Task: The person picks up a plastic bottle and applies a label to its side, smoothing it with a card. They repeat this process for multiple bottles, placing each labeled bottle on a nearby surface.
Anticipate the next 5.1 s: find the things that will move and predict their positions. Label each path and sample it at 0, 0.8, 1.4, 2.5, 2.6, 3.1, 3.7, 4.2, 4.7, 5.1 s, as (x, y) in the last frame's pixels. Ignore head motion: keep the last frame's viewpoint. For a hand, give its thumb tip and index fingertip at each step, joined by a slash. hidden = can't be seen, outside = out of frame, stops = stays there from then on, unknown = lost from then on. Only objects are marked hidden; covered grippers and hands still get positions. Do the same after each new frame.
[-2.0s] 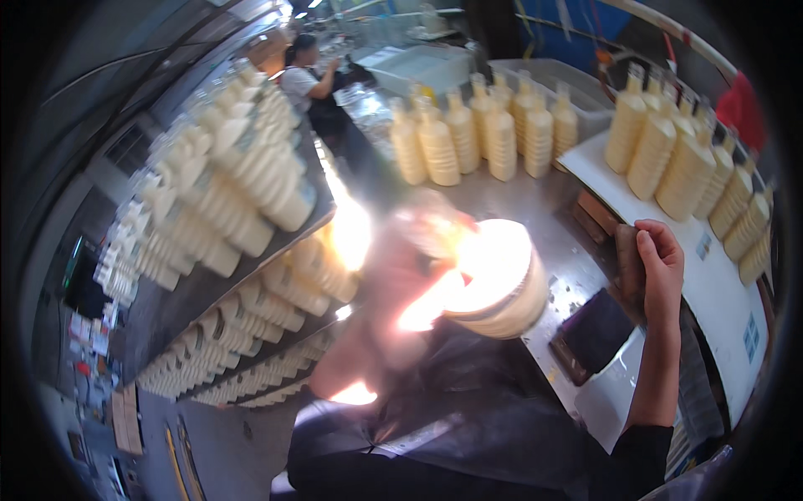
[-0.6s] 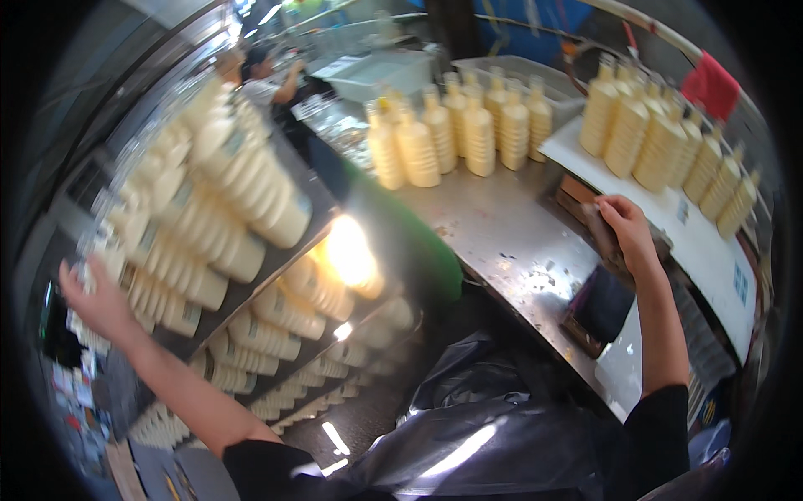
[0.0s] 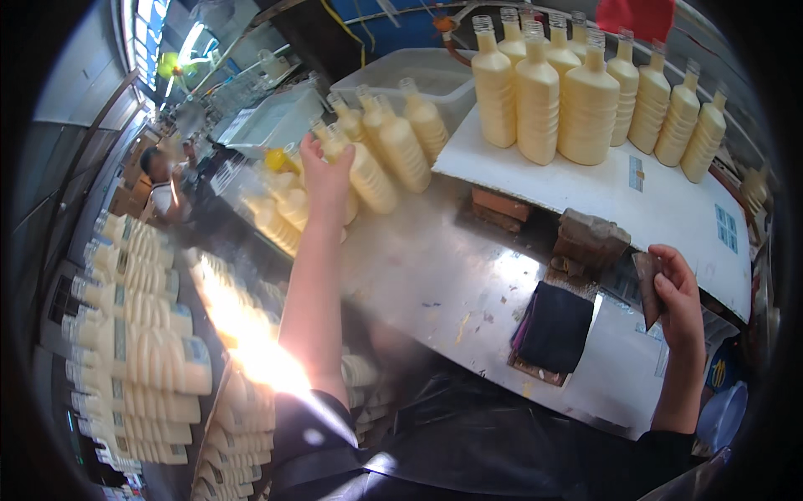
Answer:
cream ribbed bottle: (365, 174) (514, 273) (568, 292) (559, 285) (559, 286) (559, 283) (568, 293) (573, 306) (568, 309) (564, 305)
brown smoothing card: (647, 288) (577, 360) (595, 345) (603, 396) (603, 397) (609, 410) (617, 430) (620, 318) (624, 311) (626, 320)
blue-grey label strip: hidden hidden (644, 323) (638, 336) (635, 340) (617, 384) (619, 386) (589, 254) (595, 261) (597, 261)
left hand: (348, 150)/(310, 137) (525, 183)/(504, 177) (571, 320)/(551, 250) (559, 325)/(534, 265) (561, 325)/(535, 265) (554, 322)/(538, 264) (562, 327)/(545, 266) (570, 254)/(564, 232) (572, 255)/(566, 238) (568, 247)/(564, 236)
right hand: (654, 278)/(648, 246) (558, 316)/(566, 276) (595, 292)/(591, 283) (621, 363)/(626, 346) (617, 369)/(621, 351) (585, 419)/(598, 407) (624, 386)/(618, 384) (620, 290)/(607, 280) (623, 282)/(617, 272) (628, 283)/(623, 271)

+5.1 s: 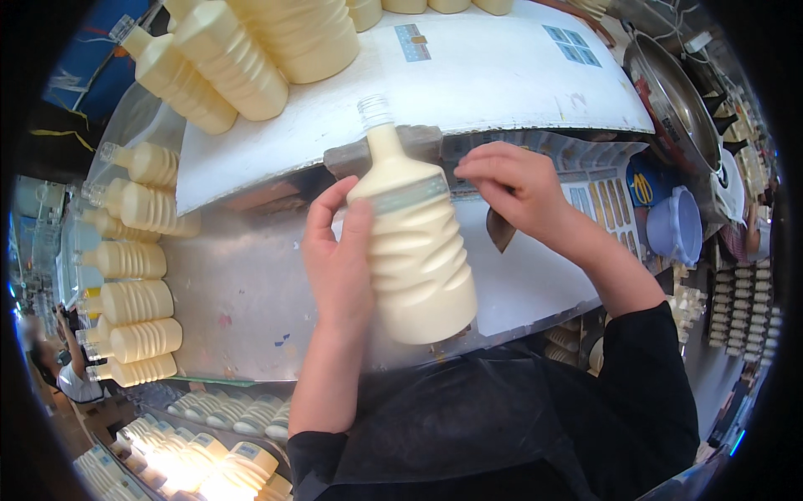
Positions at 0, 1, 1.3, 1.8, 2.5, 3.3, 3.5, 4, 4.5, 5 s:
brown smoothing card: (499, 228) (490, 243) (485, 245) (483, 244) (485, 242) (499, 244) (493, 257) (491, 245) (489, 249) (479, 253)
left hand: (362, 199)/(354, 182) (351, 205)/(351, 177) (375, 207)/(364, 182) (374, 205)/(367, 184) (388, 205)/(374, 184) (438, 253)/(369, 195) (428, 255)/(367, 196) (361, 208)/(357, 189) (384, 223)/(346, 186) (370, 209)/(349, 188)
right hand: (475, 182)/(459, 173) (439, 176)/(434, 168) (436, 183)/(435, 170) (435, 184)/(438, 169) (439, 184)/(442, 168) (472, 175)/(444, 185) (462, 182)/(441, 185) (441, 179)/(436, 169) (447, 177)/(428, 165) (430, 187)/(426, 172)

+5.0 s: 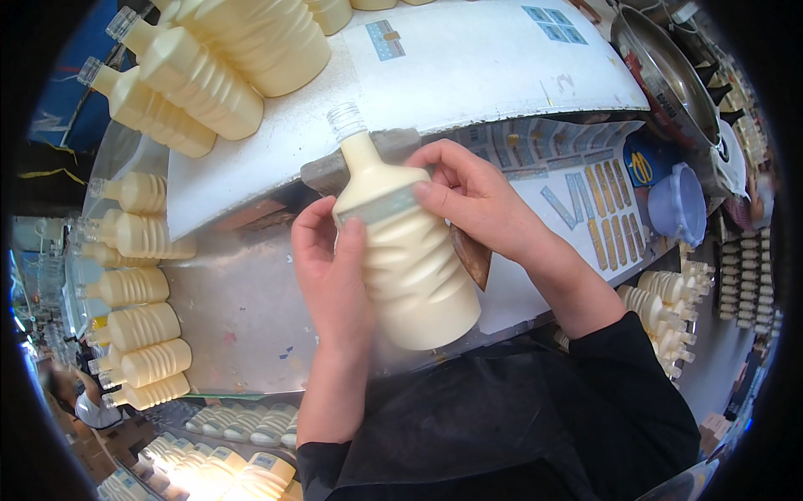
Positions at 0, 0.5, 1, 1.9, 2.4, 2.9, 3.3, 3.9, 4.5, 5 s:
brown smoothing card: (472, 254) (482, 245) (480, 291) (474, 294) (482, 252) (474, 240) (472, 207) (422, 147) (387, 152) (357, 158)
blue-grey label strip: (381, 207) (383, 205) (381, 206) (382, 207) (379, 207) (382, 207) (382, 207) (384, 208) (365, 217) (352, 225)
left hand: (354, 220)/(332, 199) (354, 222)/(328, 197) (410, 277)/(325, 217) (406, 273)/(342, 208) (358, 237)/(311, 200) (343, 206)/(336, 196) (304, 207)/(330, 187) (349, 206)/(348, 193) (344, 204)/(353, 189) (331, 210)/(356, 189)
right hand: (413, 191)/(410, 174) (422, 176)/(406, 166) (459, 213)/(434, 188) (461, 225)/(436, 189) (435, 182)/(418, 159) (411, 179)/(412, 174) (455, 144)/(437, 153) (426, 139)/(424, 98) (399, 145)/(388, 100) (369, 158)/(356, 110)

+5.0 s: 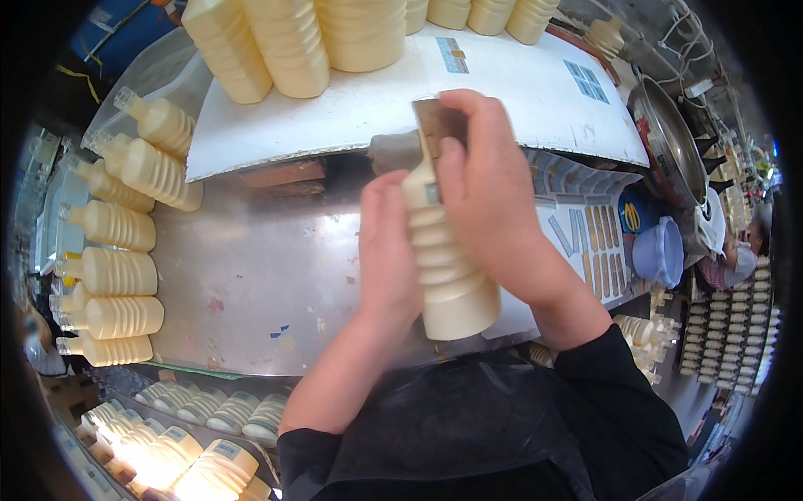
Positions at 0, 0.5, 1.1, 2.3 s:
cream ribbed bottle: (445, 247) (445, 246) (440, 241) (452, 324)
brown smoothing card: (438, 140) (471, 147) (485, 148) (533, 317)
blue-grey label strip: (432, 193) (443, 191) (450, 190) (444, 194)
left hand: (385, 185)/(408, 174) (427, 197)/(402, 175) (399, 196)/(390, 177) (312, 383)/(303, 365)
right hand: (450, 143)/(450, 100) (482, 149)/(485, 110) (494, 154)/(503, 121) (552, 263)/(558, 250)

